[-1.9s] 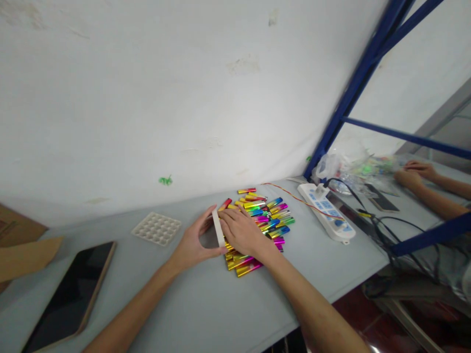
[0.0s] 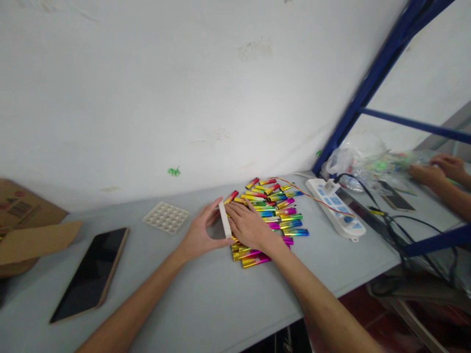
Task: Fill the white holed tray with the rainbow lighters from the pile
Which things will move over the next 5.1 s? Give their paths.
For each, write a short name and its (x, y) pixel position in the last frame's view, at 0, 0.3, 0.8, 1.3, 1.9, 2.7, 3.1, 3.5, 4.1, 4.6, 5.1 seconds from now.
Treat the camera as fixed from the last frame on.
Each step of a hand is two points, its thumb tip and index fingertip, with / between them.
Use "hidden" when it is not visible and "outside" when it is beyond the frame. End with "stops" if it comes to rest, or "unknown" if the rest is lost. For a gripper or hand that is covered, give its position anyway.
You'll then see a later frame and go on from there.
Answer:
white holed tray: (225, 221) (224, 221) (224, 220) (224, 220) (221, 221) (204, 223) (161, 255) (154, 247) (156, 230) (180, 231) (193, 246)
white holed tray: (166, 217) (166, 217) (166, 217) (166, 217) (166, 217) (166, 217) (166, 217) (166, 217) (172, 212) (188, 212) (195, 220)
left hand: (233, 242)/(224, 198) (232, 239)/(223, 199) (232, 238)/(223, 198) (232, 239)/(223, 199) (229, 240)/(222, 202) (214, 240)/(205, 207) (173, 265)/(151, 247) (161, 256)/(148, 238) (173, 237)/(161, 211) (199, 234)/(192, 217) (210, 240)/(202, 222)
right hand: (227, 219)/(219, 210) (232, 217)/(225, 209) (243, 210)/(236, 203) (232, 215)/(225, 205) (235, 214)/(228, 208) (226, 224)/(223, 217) (226, 223)/(223, 219) stops

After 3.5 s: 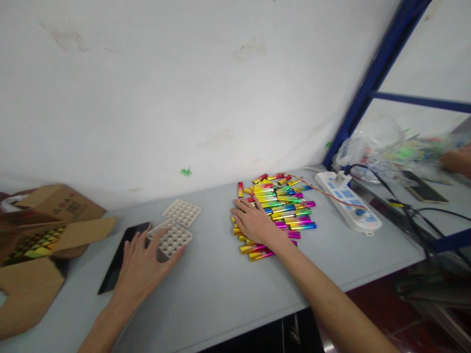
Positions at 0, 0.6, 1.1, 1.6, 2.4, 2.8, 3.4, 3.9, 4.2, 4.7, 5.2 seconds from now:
white holed tray: (171, 237) (173, 223) (194, 224) (205, 237) (204, 238) (206, 239) stops
white holed tray: (183, 212) (185, 207) (198, 207) (204, 214) (202, 214) (200, 215) (206, 213) stops
left hand: (178, 246)/(167, 231) (188, 230)/(177, 207) (210, 227)/(204, 212) (220, 232)/(212, 216) (192, 228)/(194, 227) (193, 228)/(195, 231) (196, 226)/(198, 228) (195, 225)/(198, 226) (196, 225)/(197, 227) (196, 225)/(197, 227) (208, 202)/(208, 205)
right hand: (234, 218)/(231, 214) (234, 217)/(231, 214) (234, 218)/(232, 214) (231, 217)/(228, 214) (219, 234)/(213, 230) (219, 233)/(213, 229) (222, 231)/(216, 225) (222, 231)/(216, 225) (221, 230)/(216, 225) (227, 217)/(222, 211) (265, 189)/(263, 191)

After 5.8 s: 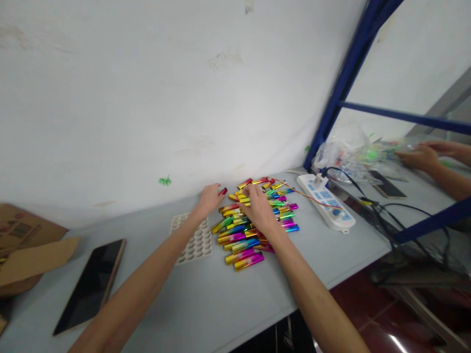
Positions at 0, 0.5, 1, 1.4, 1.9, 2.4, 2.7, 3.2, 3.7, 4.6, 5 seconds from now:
red and gold lighter: (222, 192) (174, 210) (159, 236) (149, 233) (163, 230) stops
left hand: (224, 193)/(224, 191) (181, 212)/(182, 214) (172, 227)/(169, 243) (168, 227)/(160, 237) (177, 231)/(173, 229) (176, 233)/(174, 229) (177, 233)/(174, 228) (177, 232)/(175, 227) (182, 237)/(177, 222) stops
right hand: (240, 201)/(240, 194) (227, 210)/(225, 214) (205, 230)/(199, 215) (195, 252)/(188, 243) (195, 251)/(188, 243) (196, 251)/(187, 244) (196, 251)/(187, 243) (196, 251)/(189, 242) (207, 227)/(203, 224) (210, 231)/(212, 234) (211, 230)/(214, 235)

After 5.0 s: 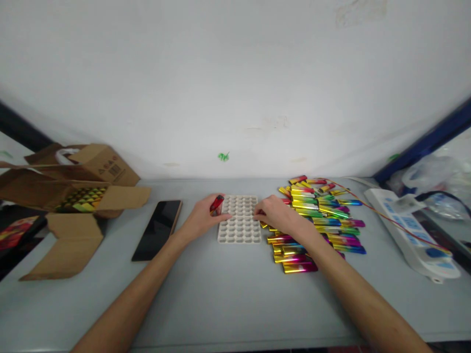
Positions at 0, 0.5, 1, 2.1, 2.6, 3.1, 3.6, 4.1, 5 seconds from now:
red and gold lighter: (216, 204) (209, 198) (215, 210) (229, 186) (229, 191) stops
left hand: (232, 215)/(226, 199) (223, 196)/(217, 204) (217, 195)/(218, 217) (233, 186)/(231, 183) (231, 193)/(231, 191) (232, 201)/(227, 185) (229, 216)/(227, 216) (228, 217)/(226, 222) (266, 206)/(261, 211)
right hand: (258, 215)/(259, 222) (256, 215)/(258, 222) (257, 215)/(258, 221) (255, 215)/(254, 217) (256, 214)/(255, 216) (256, 215)/(254, 215) (256, 215)/(254, 215) (255, 214)/(255, 214) (309, 195)/(306, 196)

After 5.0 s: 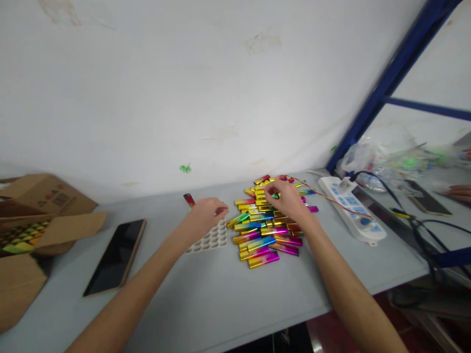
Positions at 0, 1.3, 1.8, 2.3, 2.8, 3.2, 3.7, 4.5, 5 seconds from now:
red and gold lighter: hidden (195, 221) (189, 226) (174, 215) (189, 208) stops
red and gold lighter: hidden hidden hidden hidden hidden hidden hidden (245, 198) (203, 210)
left hand: (229, 209)/(227, 215) (196, 204)/(199, 228) (193, 214)/(192, 229) (176, 203)/(180, 206) (190, 210)/(187, 203) (193, 208)/(193, 200) (189, 205)/(188, 189) (248, 200)/(250, 197) (213, 214)/(208, 213)
right hand: (268, 193)/(266, 194) (259, 196)/(256, 198) (241, 208)/(246, 212) (238, 212)/(235, 215) (240, 215)/(240, 218) (235, 214)/(239, 215) (263, 188)/(261, 188) (278, 185)/(275, 186) (263, 196)/(261, 197)

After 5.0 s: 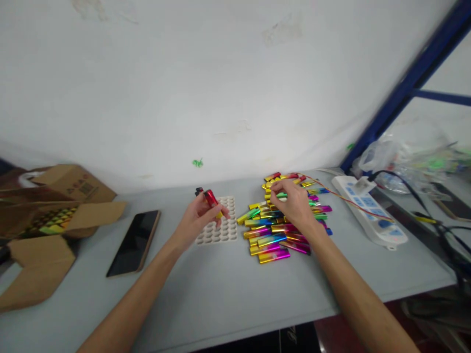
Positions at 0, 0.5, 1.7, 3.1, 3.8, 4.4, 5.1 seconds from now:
red and gold lighter: (214, 204) (198, 210) (187, 208) (201, 201) stops
red and gold lighter: hidden hidden hidden hidden (273, 175) (248, 189) (205, 213)
left hand: (225, 207)/(220, 207) (203, 202)/(208, 209) (188, 194)/(191, 200) (201, 202)/(201, 189) (271, 177)/(272, 180) unknown
right hand: (274, 192)/(273, 193) (254, 201)/(262, 206) (251, 207)/(249, 206) (231, 235)/(228, 222) (315, 171)/(312, 182) (304, 174)/(303, 182) (293, 177)/(294, 187)

